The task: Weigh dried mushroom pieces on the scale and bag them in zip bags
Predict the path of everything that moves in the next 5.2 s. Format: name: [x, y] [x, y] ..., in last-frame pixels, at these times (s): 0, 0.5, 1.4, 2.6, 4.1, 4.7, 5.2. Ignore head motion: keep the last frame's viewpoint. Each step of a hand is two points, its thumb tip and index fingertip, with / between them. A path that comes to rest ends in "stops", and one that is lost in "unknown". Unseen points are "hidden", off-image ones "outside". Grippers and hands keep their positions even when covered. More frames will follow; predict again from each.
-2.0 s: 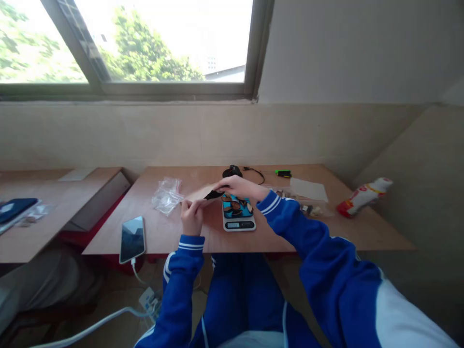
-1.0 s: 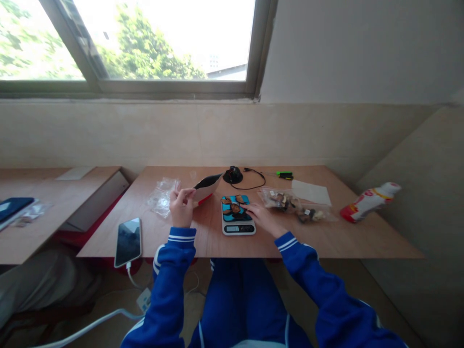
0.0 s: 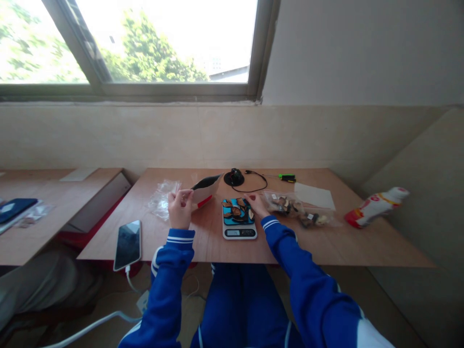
clear zip bag: hidden hidden [170, 201] [233, 243] [216, 212] [213, 213] [215, 209]
left hand: [192, 194]/[191, 193] [191, 183]/[191, 183] [182, 215]/[177, 208] [235, 258]/[241, 253] [218, 215]/[214, 226] [216, 217]/[214, 213] unknown
right hand: [245, 194]/[248, 197] [261, 221]/[257, 223] [291, 266]/[285, 264] [249, 252]/[240, 240] [241, 216]/[252, 206] [247, 218]/[247, 212] [251, 214]/[249, 213]

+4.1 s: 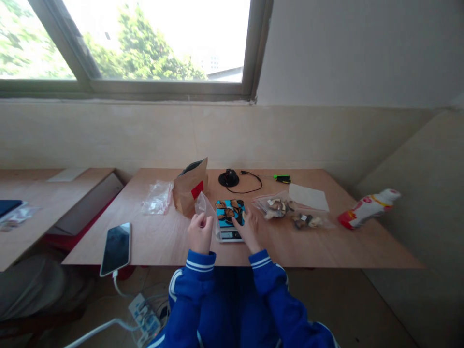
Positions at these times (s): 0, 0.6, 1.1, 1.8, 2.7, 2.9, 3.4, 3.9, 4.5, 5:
clear zip bag: [207, 215] [204, 215] [206, 211] [210, 205] [205, 210] [206, 212] [204, 213] [204, 214] [210, 214] [210, 216]
pale dried mushroom pieces: [243, 215] [242, 219] [247, 218] [221, 210] [213, 213] [210, 216] hidden hidden hidden hidden
dark dried mushroom pieces: [234, 213] [234, 213] [234, 213] hidden hidden hidden [237, 212] [239, 215] [220, 213] [217, 216]
left hand: [209, 218]/[204, 229] [208, 220]/[206, 215] unknown
right hand: [234, 217]/[246, 208] [240, 220]/[240, 214] [244, 216]/[242, 215] [228, 203]/[224, 202] [213, 214]/[208, 210] [213, 215]/[210, 209] [236, 214]/[240, 207] [237, 214]/[236, 214] [214, 213]/[215, 214] [215, 213]/[214, 213]

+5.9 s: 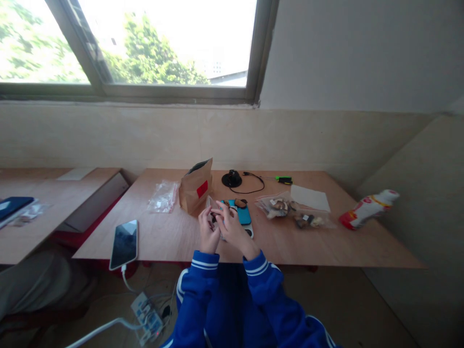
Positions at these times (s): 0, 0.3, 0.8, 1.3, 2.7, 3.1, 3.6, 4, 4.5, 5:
clear zip bag: [212, 216] [208, 216] [209, 218] [211, 214] [208, 223] [218, 225] [221, 228] [223, 230] [221, 230] [210, 228]
brown dried mushroom slice: [240, 204] [240, 203] [240, 202] [226, 199] hidden hidden hidden hidden hidden hidden
brown dried mushroom pieces: [231, 212] [231, 212] [231, 212] [231, 212] [234, 212] [223, 219] [223, 229] hidden hidden hidden
left hand: [219, 220]/[212, 207] [210, 222]/[206, 208] [208, 225]/[207, 208] [215, 221]/[205, 205] [199, 221]/[198, 211] [213, 223]/[208, 213] [215, 225]/[207, 214] [217, 226]/[209, 214] [200, 223]/[205, 220] [192, 222]/[194, 216]
right hand: [218, 218]/[213, 202] [232, 206]/[231, 193] [242, 205]/[240, 201] [229, 202]/[230, 196] [233, 210]/[233, 211] [219, 219]/[220, 216] [231, 228]/[234, 211] [233, 227]/[228, 220] [244, 221]/[230, 219] [222, 207]/[221, 205]

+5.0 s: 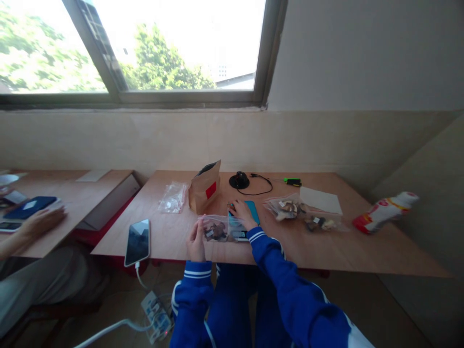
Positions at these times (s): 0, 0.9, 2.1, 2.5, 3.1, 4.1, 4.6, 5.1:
clear zip bag: [220, 229] [231, 240] [248, 245] [252, 242] [251, 241] [249, 242] [248, 244] [249, 250]
dark-edged dried mushroom slice: [232, 207] [233, 224] hidden hidden hidden hidden hidden hidden
left hand: [201, 222]/[204, 217] [211, 226]/[213, 219] [219, 225]/[219, 225] [220, 224]/[221, 224] [227, 222]/[228, 223] [237, 226]/[236, 226] [239, 231]/[238, 229] [242, 231]/[240, 231]
right hand: [230, 209]/[229, 206] [235, 222]/[231, 222] [275, 227]/[264, 225] [284, 227]/[272, 228] [273, 225]/[270, 224] [254, 228]/[254, 221] [254, 228]/[251, 230] [247, 229]/[245, 234]

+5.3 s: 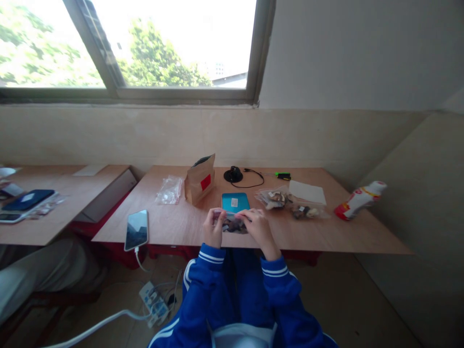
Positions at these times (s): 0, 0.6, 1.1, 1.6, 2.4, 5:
brown paper pouch with red label: [199, 181] [199, 181] [199, 181] [199, 181] [201, 175] [201, 202]
clear zip bag: [232, 222] [230, 221] [239, 220] [279, 224] [284, 220] [284, 220]
left hand: [225, 212]/[225, 213] [210, 205]/[214, 210] [219, 208]/[222, 211] [215, 210]/[219, 215] [206, 175]/[204, 161] [209, 208]/[207, 203]
right hand: [237, 214]/[235, 218] [242, 214]/[236, 216] [254, 217]/[251, 213] [287, 218]/[290, 219] [263, 214]/[259, 209] [204, 206]/[199, 207]

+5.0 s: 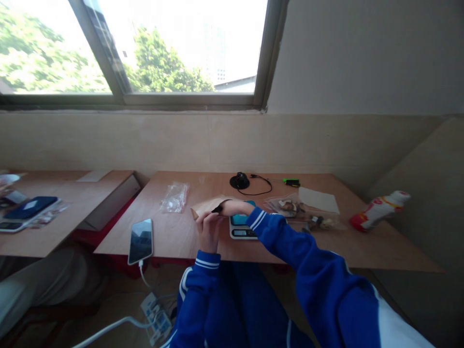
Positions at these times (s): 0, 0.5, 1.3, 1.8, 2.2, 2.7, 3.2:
brown paper pouch with red label: [209, 213] [209, 210] [210, 198] stops
handful of dried mushroom pieces: hidden [219, 202] [243, 201] [241, 208] [248, 211] stops
left hand: [218, 219]/[216, 215] [216, 215]/[210, 206] [200, 193]/[197, 189] [201, 195]/[198, 190] [204, 197]/[200, 191] stops
right hand: [213, 217]/[208, 218] [219, 210]/[212, 208] [239, 204]/[236, 198] [240, 213]/[236, 198] [246, 213]/[242, 197] [243, 210]/[244, 194] [227, 220]/[224, 214]

